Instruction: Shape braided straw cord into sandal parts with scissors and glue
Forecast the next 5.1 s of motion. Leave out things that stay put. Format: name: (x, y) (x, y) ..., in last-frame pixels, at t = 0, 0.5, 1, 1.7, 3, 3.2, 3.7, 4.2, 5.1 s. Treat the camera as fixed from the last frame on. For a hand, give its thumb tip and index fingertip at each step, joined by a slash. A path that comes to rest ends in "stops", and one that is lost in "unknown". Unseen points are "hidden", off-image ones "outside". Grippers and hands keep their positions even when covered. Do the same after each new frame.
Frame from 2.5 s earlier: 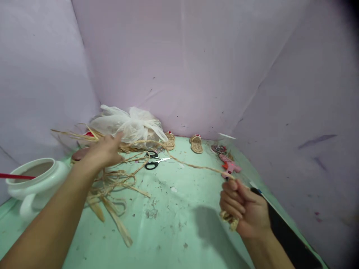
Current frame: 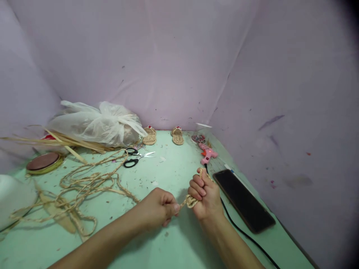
braided straw cord: (190, 200) (189, 193) (181, 193) (172, 203) (172, 197) stops
left hand: (182, 208)/(176, 218) (163, 195)/(158, 200) (159, 192)/(149, 196) (158, 181)/(148, 185) (140, 186)/(141, 188) (140, 188)/(141, 188) (144, 177)/(145, 177) (128, 163)/(131, 161) (134, 161)/(136, 158)
right hand: (201, 166)/(203, 175) (209, 163)/(211, 167) (168, 197)/(174, 190) (162, 198)/(161, 201) (160, 206)/(160, 201) (158, 206)/(160, 203) (158, 201)/(162, 207) (159, 199)/(164, 207) (161, 200)/(164, 201)

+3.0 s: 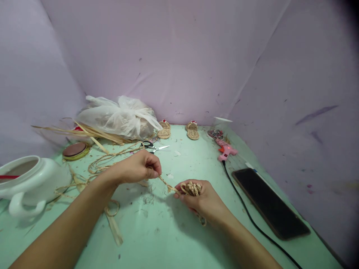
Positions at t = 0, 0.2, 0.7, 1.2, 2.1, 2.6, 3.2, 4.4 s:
left hand: (158, 177)/(158, 179) (158, 178)/(158, 179) (161, 168)/(161, 168) (144, 154)/(147, 153) (150, 153)/(152, 150) (175, 175)/(175, 177) (165, 188)/(167, 189) (170, 189)/(170, 191)
right hand: (177, 197)/(176, 193) (175, 197)/(177, 195) (176, 193)/(178, 198) (176, 191)/(181, 199) (178, 191)/(180, 193) (181, 193)/(180, 195) (181, 192)/(182, 189) (182, 191)/(183, 189)

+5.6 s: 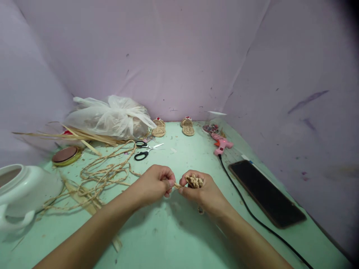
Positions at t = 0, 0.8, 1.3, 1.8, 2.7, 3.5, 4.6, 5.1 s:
braided straw cord: (192, 182) (189, 182) (189, 182) (190, 179) (194, 180) (194, 178) (181, 195) (183, 197)
black-handled scissors: (146, 149) (146, 149) (146, 149) (146, 149) (149, 148) (147, 137) (161, 177) (161, 183)
left hand: (173, 185)/(174, 186) (172, 186)/(170, 190) (171, 186)/(171, 189) (147, 163)/(149, 162) (144, 157)/(147, 155) (154, 145)/(151, 139) (165, 188)/(164, 174) (173, 185)/(168, 181)
right hand: (179, 190)/(183, 186) (178, 190)/(179, 184) (178, 188)/(179, 184) (181, 184)/(180, 180) (183, 180)/(183, 178) (183, 176)/(189, 182) (171, 196)/(169, 201) (178, 180)/(170, 185)

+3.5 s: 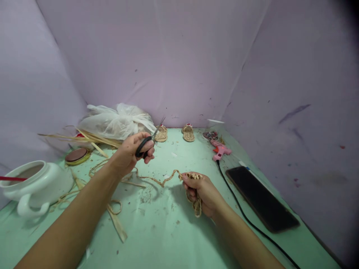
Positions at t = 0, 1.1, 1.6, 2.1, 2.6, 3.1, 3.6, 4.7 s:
braided straw cord: (191, 179) (178, 193) (180, 195) (191, 187) (189, 189) (188, 189) (190, 185) (186, 178)
black-handled scissors: (150, 140) (160, 175) (161, 181) (171, 181) (172, 180) (173, 181) (157, 158) (154, 152)
left hand: (156, 147)/(154, 143) (165, 186)/(164, 175) (171, 184)/(168, 182) (165, 196)/(171, 176) (163, 197)/(172, 179) (166, 197)/(176, 183) (151, 162)/(153, 156) (160, 176)/(160, 182)
right hand: (181, 177)/(186, 183) (169, 192)/(168, 198) (175, 179)/(169, 185) (186, 169)/(182, 169) (179, 176)/(178, 178) (179, 175)/(178, 174) (182, 173)/(179, 171) (195, 163)/(201, 156)

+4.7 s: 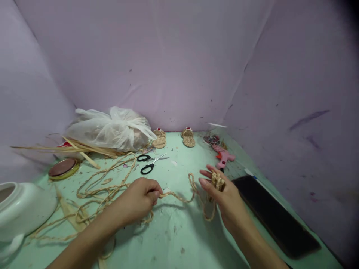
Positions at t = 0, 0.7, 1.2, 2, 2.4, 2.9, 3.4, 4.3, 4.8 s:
braided straw cord: (191, 196) (159, 205) (160, 205) (169, 219) (168, 225) (172, 220) stops
left hand: (160, 194)/(160, 202) (157, 216)/(155, 223) (161, 225)/(160, 228) (167, 240)/(167, 253) (144, 238)/(145, 223) (169, 232)/(168, 240) (175, 228)/(170, 235) (171, 223)/(167, 228) (172, 219)/(167, 228)
right hand: (201, 178)/(206, 167) (164, 222)/(162, 252) (180, 193)/(177, 195) (170, 208)/(169, 209) (172, 205)/(182, 209) (172, 209)/(182, 212) (173, 205)/(180, 209) (169, 222)/(176, 213) (171, 221)/(176, 213)

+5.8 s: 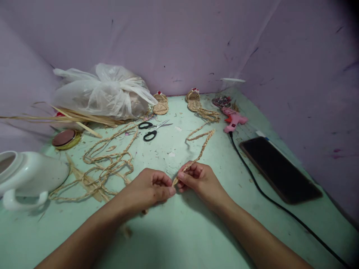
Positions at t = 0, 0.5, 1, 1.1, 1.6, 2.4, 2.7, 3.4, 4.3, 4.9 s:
left hand: (177, 191)/(173, 192) (175, 189)/(174, 195) (179, 190)/(176, 198) (178, 188)/(175, 197) (173, 185)/(172, 187) (176, 181)/(171, 184) (178, 181)/(171, 186) (177, 180)/(170, 185) (176, 182)/(172, 187) (177, 180)/(173, 187)
right hand: (175, 173)/(180, 176) (178, 168)/(179, 172) (177, 171)/(178, 171) (176, 172)/(178, 171) (174, 181)/(176, 172) stops

